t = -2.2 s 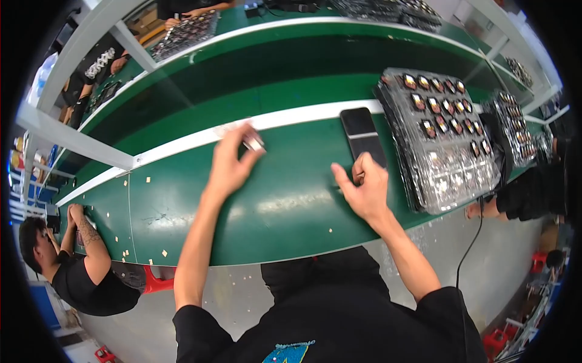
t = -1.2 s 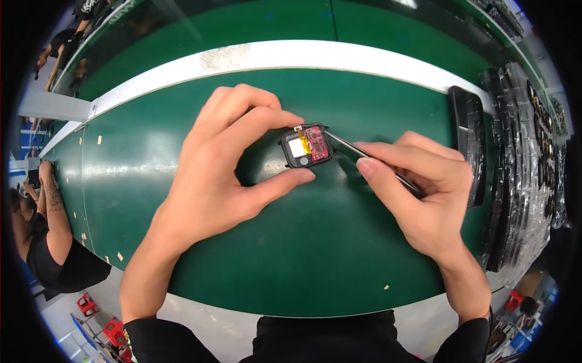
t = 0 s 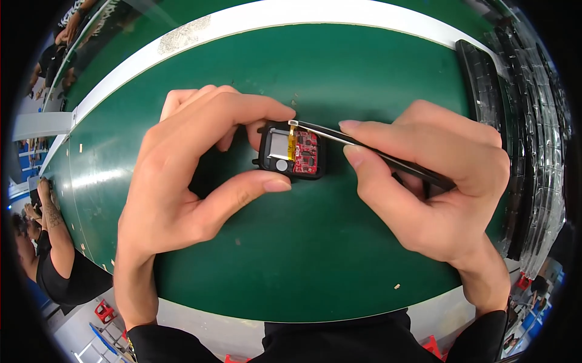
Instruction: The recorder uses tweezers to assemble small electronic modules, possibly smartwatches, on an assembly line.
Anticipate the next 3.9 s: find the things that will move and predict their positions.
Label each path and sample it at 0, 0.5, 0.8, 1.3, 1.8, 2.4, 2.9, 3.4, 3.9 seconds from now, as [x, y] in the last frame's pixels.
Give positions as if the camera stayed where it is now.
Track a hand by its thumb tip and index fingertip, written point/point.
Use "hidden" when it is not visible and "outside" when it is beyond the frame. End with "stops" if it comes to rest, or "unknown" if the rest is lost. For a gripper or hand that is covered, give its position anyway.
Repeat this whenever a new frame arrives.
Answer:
metal tweezers: [373, 152] [364, 150] [366, 157] [366, 162] [367, 164] [365, 168] [353, 111] [316, 91] hidden
black smartwatch module with red circuit board: [291, 151] [290, 153] [283, 163] [287, 169] [287, 170] [283, 168] [272, 152] [161, 63] hidden
left hand: [272, 199]/[271, 114] [271, 199]/[264, 119] [267, 212]/[264, 127] [272, 216]/[272, 133] [266, 209]/[269, 138] [272, 209]/[266, 140] [269, 186]/[275, 126] [164, 75]/[161, 44] unknown
right hand: [368, 156]/[354, 135] [365, 158]/[350, 133] [368, 161]/[351, 144] [367, 168]/[349, 153] [368, 168]/[347, 153] [360, 165]/[343, 156] [346, 114]/[335, 99] [322, 99]/[314, 97] [311, 79]/[311, 61]

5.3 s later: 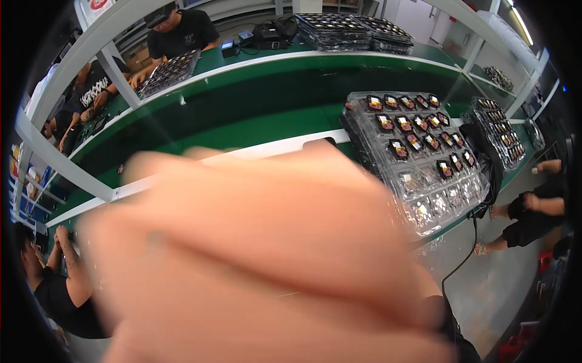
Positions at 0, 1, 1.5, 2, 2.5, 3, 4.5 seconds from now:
metal tweezers: hidden [251, 204] [262, 198] [251, 199] [261, 196] [261, 196] [258, 213]
black smartwatch module with red circuit board: [121, 169] [121, 169] [121, 169] [121, 169] [135, 164] [143, 162] [244, 230]
right hand: [248, 195]/[248, 191] [244, 206]/[243, 199] [255, 201]/[254, 195] [242, 202]/[242, 196] [255, 197]/[256, 192] [256, 199]/[256, 194] [255, 214]/[251, 210]

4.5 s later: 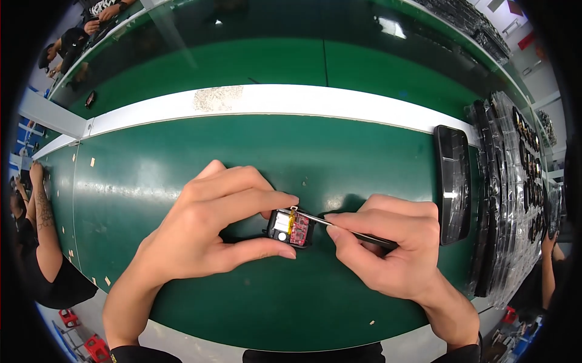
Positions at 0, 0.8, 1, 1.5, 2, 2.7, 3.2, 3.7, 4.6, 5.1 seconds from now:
metal tweezers: [346, 230] [329, 225] [326, 225] [343, 235] [344, 238] [350, 236] [335, 193] [329, 184] [320, 171] [345, 184]
black smartwatch module with red circuit board: [290, 227] [291, 225] [288, 227] [283, 232] [285, 237] [287, 232] [251, 212] [491, 252] [527, 236] [527, 236]
left hand: [282, 259]/[288, 203] [286, 255]/[286, 200] [283, 254]/[285, 202] [272, 265]/[284, 209] [276, 264]/[286, 216] [280, 260]/[289, 212] [249, 237]/[240, 193] [472, 280]/[492, 211] unknown
right hand: [338, 228]/[335, 220] [338, 231]/[334, 215] [336, 228]/[330, 217] [336, 234]/[333, 227] [335, 238]/[331, 229] [339, 235]/[333, 224] [330, 192]/[324, 181] [312, 167]/[314, 160] [317, 176]/[312, 166] [336, 182]/[332, 168]

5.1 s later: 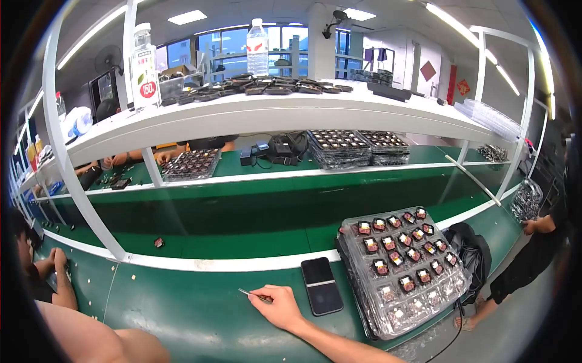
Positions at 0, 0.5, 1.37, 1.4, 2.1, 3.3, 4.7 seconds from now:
metal tweezers: [256, 296] [250, 294] [264, 292] [264, 292] [255, 299] [255, 307] [252, 308]
black smartwatch module with red circuit board: [159, 242] [159, 242] [190, 262] [200, 267] [227, 295] [235, 310] [232, 310]
right hand: [249, 294]/[249, 290] [245, 296]/[246, 292] [260, 294]/[260, 292] [261, 294]/[261, 291] [252, 301]/[251, 296] [253, 307]/[249, 304] [250, 307]/[247, 305]

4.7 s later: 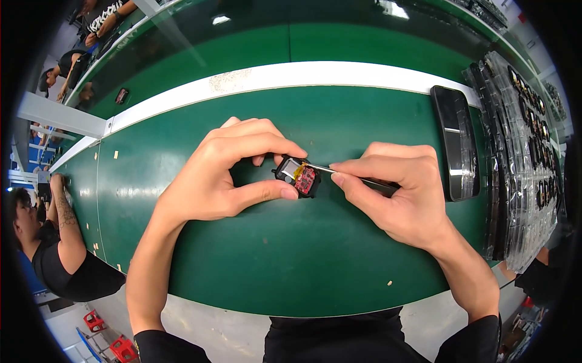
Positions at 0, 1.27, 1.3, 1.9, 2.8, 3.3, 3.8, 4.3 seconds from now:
metal tweezers: [351, 178] [342, 174] [341, 176] [349, 179] [352, 182] [337, 155] [321, 148] [303, 142]
black smartwatch module with red circuit board: [298, 176] [304, 173] [304, 174] [296, 179] [297, 180] [283, 177] [466, 186] [537, 194]
left hand: [289, 204]/[299, 159] [293, 199]/[299, 158] [294, 199]/[300, 159] [287, 207]/[298, 162] [288, 207]/[297, 166] [281, 204]/[279, 162] [443, 214]/[454, 154] [509, 189]/[527, 165]
right hand: [347, 176]/[341, 171] [344, 184]/[339, 168] [343, 183]/[339, 167] [344, 180]/[337, 170] [343, 184]/[335, 176] [329, 153]/[327, 143] [347, 168]/[348, 157] [319, 153]/[319, 141]

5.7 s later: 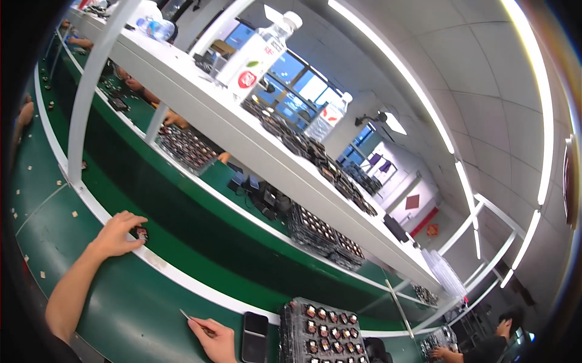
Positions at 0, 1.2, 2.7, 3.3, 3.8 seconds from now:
black smartwatch module with red circuit board: [141, 233] [190, 307] [187, 309] stops
left hand: [141, 242]/[144, 222] [166, 320]/[180, 304] [167, 327]/[176, 309] stops

